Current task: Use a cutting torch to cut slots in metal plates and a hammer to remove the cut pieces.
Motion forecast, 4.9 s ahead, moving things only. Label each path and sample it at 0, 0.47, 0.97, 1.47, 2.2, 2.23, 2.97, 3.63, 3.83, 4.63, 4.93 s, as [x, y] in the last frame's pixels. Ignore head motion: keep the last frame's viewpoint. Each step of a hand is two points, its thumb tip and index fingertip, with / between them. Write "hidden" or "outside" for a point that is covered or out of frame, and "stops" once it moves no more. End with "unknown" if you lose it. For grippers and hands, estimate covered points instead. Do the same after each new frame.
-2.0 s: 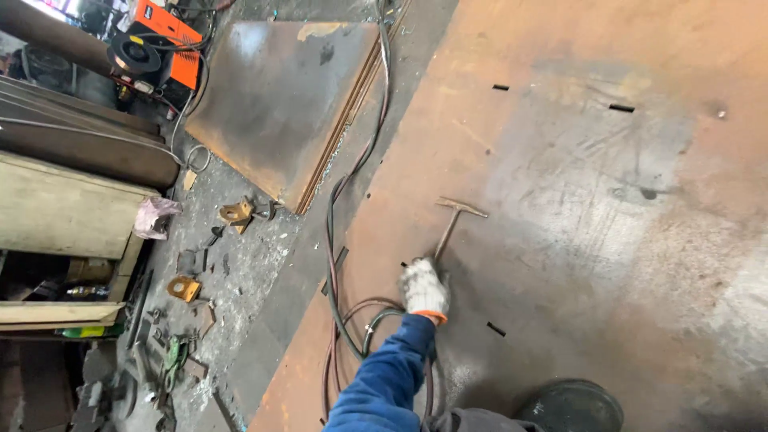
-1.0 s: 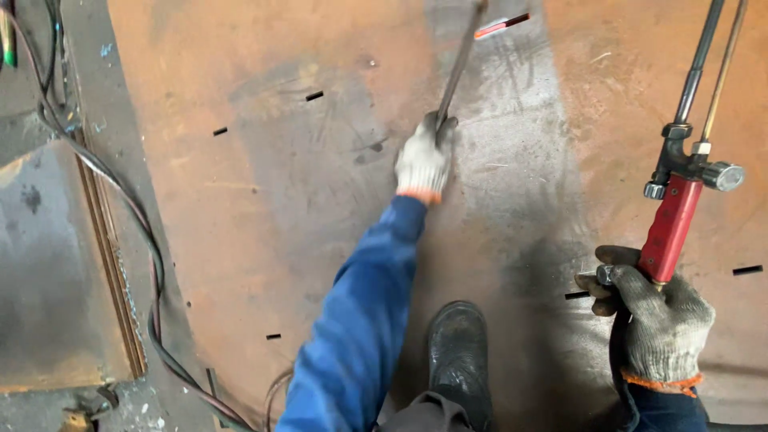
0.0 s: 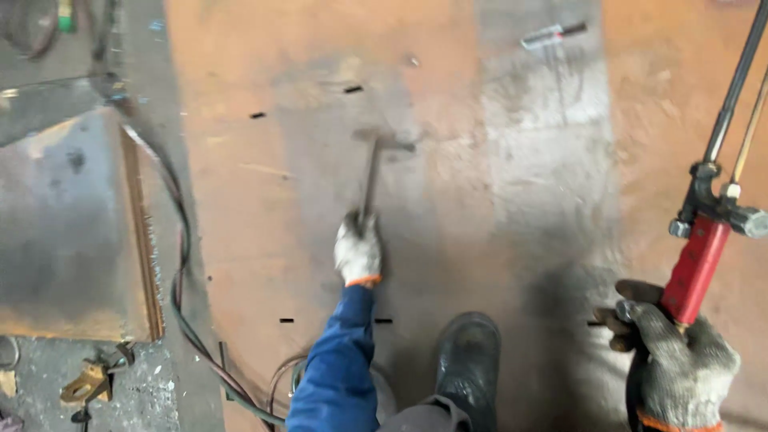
metal chipping hammer: [371, 178] [260, 260] stops
red-handled cutting torch with hoses: [713, 214] [695, 161] [696, 129] [697, 100] [757, 164] [760, 168] [586, 226] [481, 261] [306, 211] outside [208, 253]
left hand: [371, 217]/[355, 212] [357, 321]/[329, 298] [365, 316]/[340, 298] [333, 374]/[312, 356] [395, 319]/[391, 290] [401, 320]/[397, 292] [435, 352]/[450, 338] [387, 386]/[387, 370] [328, 337]/[323, 333] [67, 353]/outside [200, 295]/[171, 264]
right hand: [637, 304]/[628, 297] [632, 285]/[627, 270] unknown

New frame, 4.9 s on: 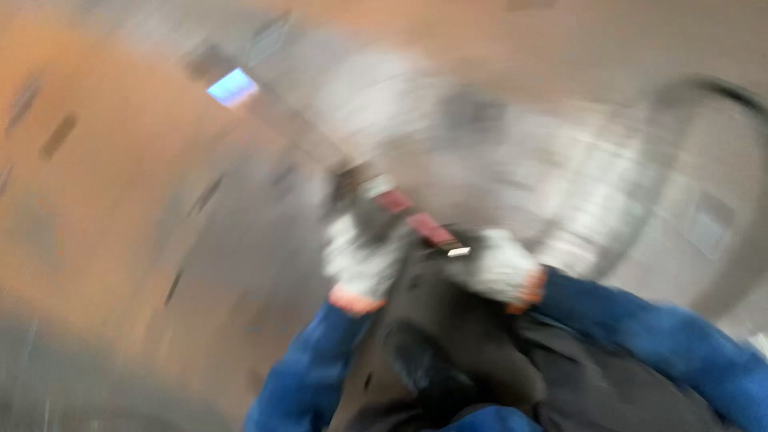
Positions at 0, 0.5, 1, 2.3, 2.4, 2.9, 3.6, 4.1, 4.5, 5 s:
red-handled cutting torch with hoses: [378, 190] [514, 167] [497, 138] [466, 169] stops
left hand: [401, 224]/[373, 190] [544, 169]/[531, 130] [518, 142]/[516, 115] [479, 171]/[480, 151] stops
right hand: [445, 270]/[433, 259] [526, 252]/[524, 242] [510, 230]/[513, 228] [471, 230]/[477, 229] stops

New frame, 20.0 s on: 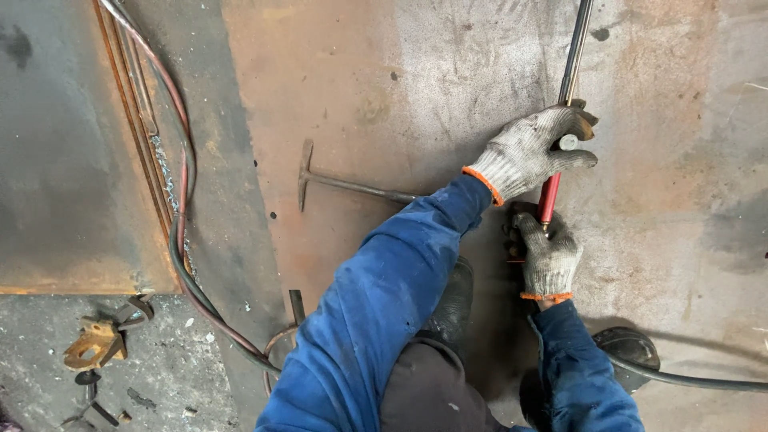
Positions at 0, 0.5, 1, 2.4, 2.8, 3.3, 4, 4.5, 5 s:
left hand: [594, 162]/[588, 136] [594, 164]/[586, 139] [594, 167]/[586, 139] [593, 165]/[582, 137] [592, 164]/[581, 136] [591, 164]/[579, 137] [590, 164]/[576, 138] stops

